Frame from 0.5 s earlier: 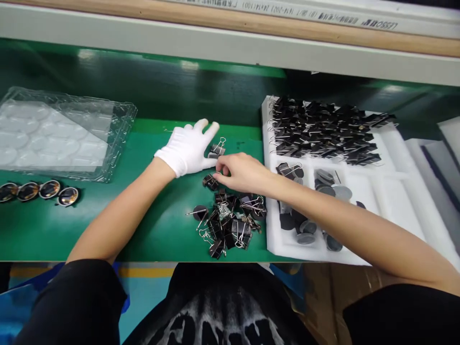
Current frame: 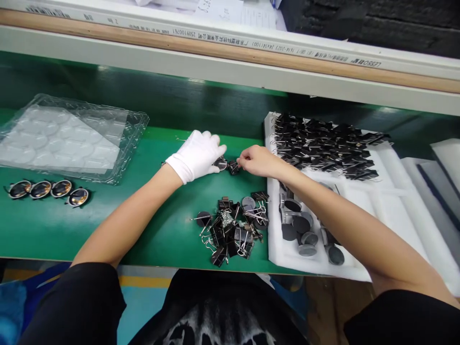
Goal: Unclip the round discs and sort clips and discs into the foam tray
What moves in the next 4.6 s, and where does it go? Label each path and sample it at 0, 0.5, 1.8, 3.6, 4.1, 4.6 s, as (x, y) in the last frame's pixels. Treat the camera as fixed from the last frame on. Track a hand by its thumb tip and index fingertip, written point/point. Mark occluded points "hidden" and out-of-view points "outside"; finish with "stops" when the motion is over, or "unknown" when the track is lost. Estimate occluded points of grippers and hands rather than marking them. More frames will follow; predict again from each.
dark gray round disc: (221, 164) (215, 162) (230, 146) hidden hidden hidden
black binder clip: (233, 167) (234, 160) (232, 145) hidden hidden hidden
round watch case with orange interior: (167, 167) (167, 167) (167, 167) (167, 167) (167, 167) (211, 163)
left hand: (220, 167)/(220, 154) (212, 171)/(212, 159) (228, 146)/(227, 148) (227, 155)/(224, 157) (164, 184)/(153, 157) (213, 173)/(214, 150)
right hand: (239, 160)/(244, 169) (240, 153)/(243, 164) (232, 134)/(228, 132) unknown

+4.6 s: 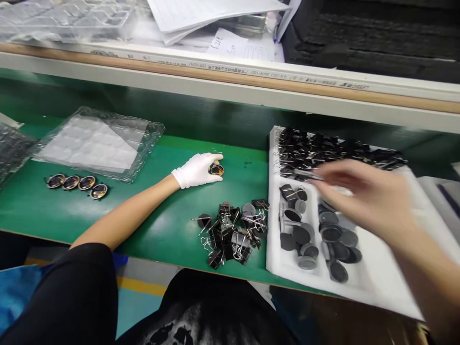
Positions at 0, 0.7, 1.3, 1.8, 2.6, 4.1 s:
round watch case with orange interior: (216, 170) (218, 173) (217, 171) (217, 171) (222, 170) (230, 170)
dark gray round disc: hidden (220, 171) (218, 169) (217, 169) (222, 169) (231, 169)
left hand: (218, 179)/(220, 158) (222, 179)/(222, 168) (220, 172)/(218, 166) (218, 175)/(223, 163) (222, 177)/(222, 165) (235, 179)/(235, 164)
right hand: (292, 179)/(287, 177) (233, 202)/(232, 197) (234, 220)/(229, 215) (238, 179)/(234, 168) (245, 140)/(244, 143) (249, 144)/(249, 147)

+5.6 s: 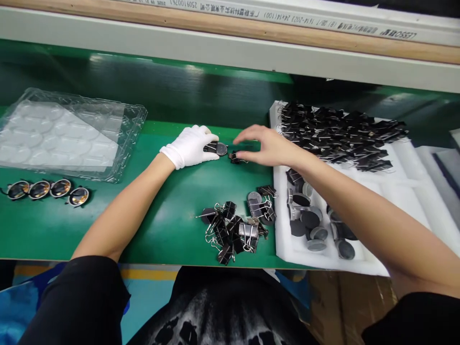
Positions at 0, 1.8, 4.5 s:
round watch case with orange interior: (221, 150) (237, 149) hidden
dark gray round disc: (221, 149) (238, 147) hidden
black binder clip: (211, 148) (227, 146) hidden
black binder clip: (236, 157) (246, 147) hidden
left hand: (216, 156)/(216, 141) (219, 137)/(224, 123) (174, 210)/(160, 185)
right hand: (235, 146)/(232, 143) (239, 160)/(249, 160) unknown

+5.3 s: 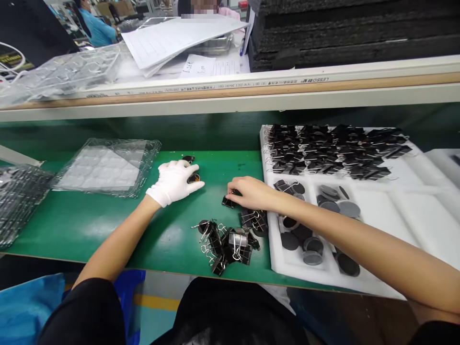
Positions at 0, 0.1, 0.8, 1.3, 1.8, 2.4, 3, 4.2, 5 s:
round watch case with orange interior: (188, 159) (188, 159) (192, 157) (205, 157) (220, 177) (220, 178) (219, 179) (226, 176) (217, 181)
dark gray round disc: hidden hidden hidden (306, 203) (223, 172) (219, 175) (219, 178) (227, 175) (217, 179)
black binder clip: (229, 201) (229, 200) (230, 200) (230, 200) (230, 200) (230, 200) (234, 186) (236, 175) (224, 173)
left hand: (198, 177)/(193, 165) (191, 160)/(185, 154) (198, 162)/(192, 159) (203, 151)/(206, 149) (219, 186)/(221, 170) (226, 187)/(221, 173) (218, 185)/(220, 174) (231, 181)/(227, 172) (217, 191)/(222, 172)
right hand: (227, 196)/(230, 199) (226, 192)/(228, 193) (301, 196)/(303, 198) (305, 205)/(298, 198) (226, 174)/(223, 170) (230, 179)/(219, 186) (236, 184)/(235, 187) (240, 146)/(243, 149) (249, 198)/(254, 206)

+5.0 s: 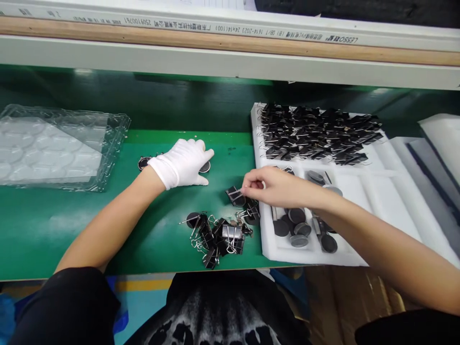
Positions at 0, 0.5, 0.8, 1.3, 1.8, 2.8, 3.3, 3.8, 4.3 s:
round watch case with orange interior: (204, 168) (210, 160) (210, 162) (214, 165) (215, 165) (248, 165) (342, 153) (385, 135) (385, 137)
dark gray round disc: (204, 166) (210, 158) (210, 160) (214, 163) (215, 163) (249, 163) (344, 151) (387, 134) (386, 136)
black binder clip: (211, 159) (202, 158) (202, 161) (206, 163) (208, 163) (237, 159) (329, 149) (375, 134) (374, 135)
black binder clip: (234, 196) (223, 161) (223, 162) (224, 163) (224, 162) (263, 162) (358, 153) (397, 134) (396, 137)
left hand: (205, 180)/(210, 158) (207, 165)/(199, 156) (208, 168)/(199, 159) (213, 171)/(205, 160) (217, 170)/(205, 161) (246, 164)/(222, 173) (241, 155)/(232, 158) (226, 155)/(218, 163) (224, 157)/(217, 164)
right hand: (243, 187)/(247, 196) (221, 143)/(222, 145) (216, 126)/(216, 126) (223, 129)/(225, 128) (225, 129)/(225, 131) (253, 169)/(254, 170) (362, 158)/(343, 147) (387, 134)/(383, 133) (393, 136)/(384, 134)

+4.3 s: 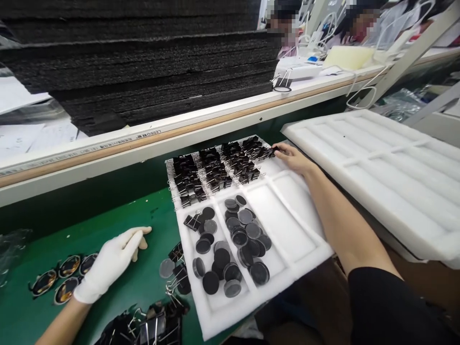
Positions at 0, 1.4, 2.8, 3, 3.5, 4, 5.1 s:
dark gray round disc: hidden hidden (150, 236) (153, 233) (142, 233) (138, 237) (146, 232)
black binder clip: hidden hidden (181, 256) (182, 256) (152, 228) (158, 233) (162, 222)
left hand: (143, 232)/(147, 237) (86, 294)/(66, 284) (158, 243)/(148, 225) (156, 239)/(149, 227) (148, 238)/(139, 232) (141, 244)/(134, 237) (152, 238)/(146, 230)
right hand: (270, 152)/(269, 150) (211, 242)/(216, 240) (161, 237)/(157, 240) (181, 262)/(181, 254) (162, 223)/(159, 234) (135, 213)/(135, 205) (151, 199)/(157, 194)

